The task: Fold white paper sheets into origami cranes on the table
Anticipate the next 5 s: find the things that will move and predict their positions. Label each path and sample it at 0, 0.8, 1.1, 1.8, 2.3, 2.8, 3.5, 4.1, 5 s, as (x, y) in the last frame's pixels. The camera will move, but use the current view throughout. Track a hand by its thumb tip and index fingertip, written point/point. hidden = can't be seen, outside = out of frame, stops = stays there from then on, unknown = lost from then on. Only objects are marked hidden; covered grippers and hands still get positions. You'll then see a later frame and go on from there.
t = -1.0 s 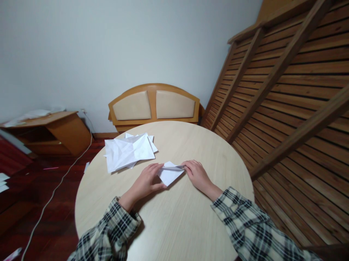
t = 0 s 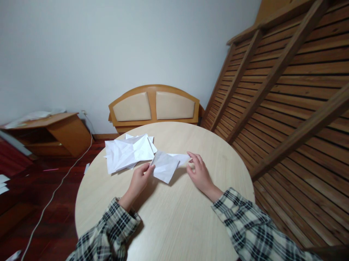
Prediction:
white folded origami paper: (168, 166) (165, 170) (169, 172) (170, 172) (170, 171) (172, 174) stops
left hand: (155, 165)/(153, 174) (156, 168)/(153, 171) (159, 171)/(158, 173) (162, 181)/(170, 175) (164, 182)/(170, 176) (169, 189)/(173, 181) (170, 190)/(173, 181) (170, 190)/(172, 179) (174, 188)/(173, 182)
right hand: (188, 165)/(186, 153) (186, 168)/(180, 161) (185, 171)/(178, 171) (182, 175)/(176, 175) (179, 175)/(176, 176) (179, 172)/(179, 174) (178, 176)/(179, 175) (177, 178)/(178, 176) (176, 182)/(177, 176)

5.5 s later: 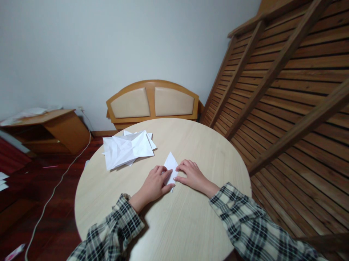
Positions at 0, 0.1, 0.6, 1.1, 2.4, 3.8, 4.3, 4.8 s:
left hand: (174, 185)/(174, 172) (174, 186)/(174, 172) (175, 186)/(173, 170) (177, 184)/(173, 172) (154, 172)/(158, 172) (164, 173)/(163, 171) (165, 172)/(166, 171) (168, 177)/(168, 176)
right hand: (174, 179)/(176, 172) (175, 176)/(176, 172) (182, 169)/(179, 169) (178, 173)/(175, 174) (175, 178)/(174, 173) stops

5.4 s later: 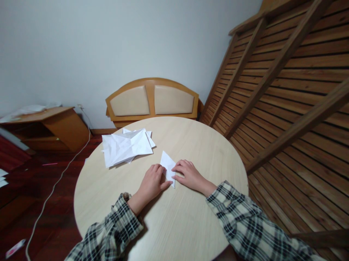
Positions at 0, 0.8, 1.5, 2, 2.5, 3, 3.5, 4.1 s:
left hand: (170, 182)/(166, 174) (171, 183)/(172, 174) (170, 181)/(170, 167) (167, 174)/(168, 165) (164, 173)/(167, 171) (164, 174)/(168, 171) (163, 174)/(167, 170) (166, 175)/(169, 173)
right hand: (172, 177)/(172, 172) (175, 171)/(174, 165) (176, 171)/(175, 164) (177, 170)/(175, 168) (177, 170)/(174, 171) (178, 170)/(174, 173) (174, 172)/(173, 173) (176, 169)/(171, 171)

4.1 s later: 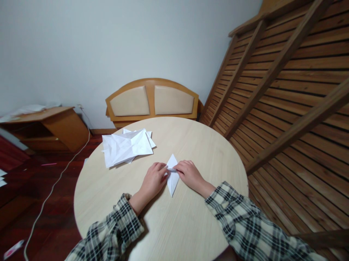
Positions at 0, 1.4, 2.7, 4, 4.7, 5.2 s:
right hand: (177, 169)/(172, 171) (180, 176)/(174, 178) (179, 169)/(176, 170) (177, 171)/(174, 169) (177, 166)/(180, 171) (177, 166)/(180, 174)

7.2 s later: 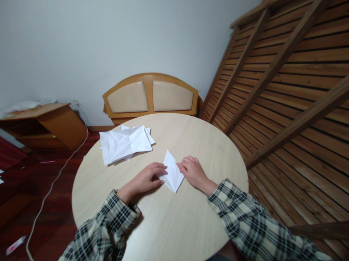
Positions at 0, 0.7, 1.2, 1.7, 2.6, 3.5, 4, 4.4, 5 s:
left hand: (163, 181)/(168, 175) (160, 176)/(169, 169) (161, 175)/(170, 169) (163, 173)/(169, 169) (162, 168)/(166, 165) (156, 159)/(162, 159) (160, 164)/(165, 160) (162, 166)/(166, 161) (165, 168)/(168, 165)
right hand: (177, 163)/(180, 171) (178, 161)/(180, 171) (178, 161)/(180, 171) (174, 168)/(173, 165) (181, 168)/(174, 161) (182, 162)/(178, 157) stops

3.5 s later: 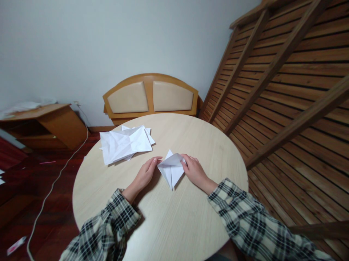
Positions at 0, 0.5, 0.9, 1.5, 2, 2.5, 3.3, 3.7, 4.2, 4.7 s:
left hand: (157, 159)/(162, 159) (160, 164)/(165, 160) (163, 166)/(167, 161) (165, 168)/(168, 165) (166, 168)/(167, 167) (166, 169)/(165, 169) (163, 165)/(163, 168) (164, 166)/(162, 171) (162, 165)/(160, 170) (160, 165)/(158, 170)
right hand: (182, 162)/(178, 157) (182, 161)/(178, 156) (182, 161)/(178, 156) (180, 163)/(176, 157) (179, 163)/(175, 157) (179, 164)/(174, 157) (178, 167)/(177, 165) (178, 166)/(179, 169) (180, 158)/(179, 165) (178, 163)/(175, 164)

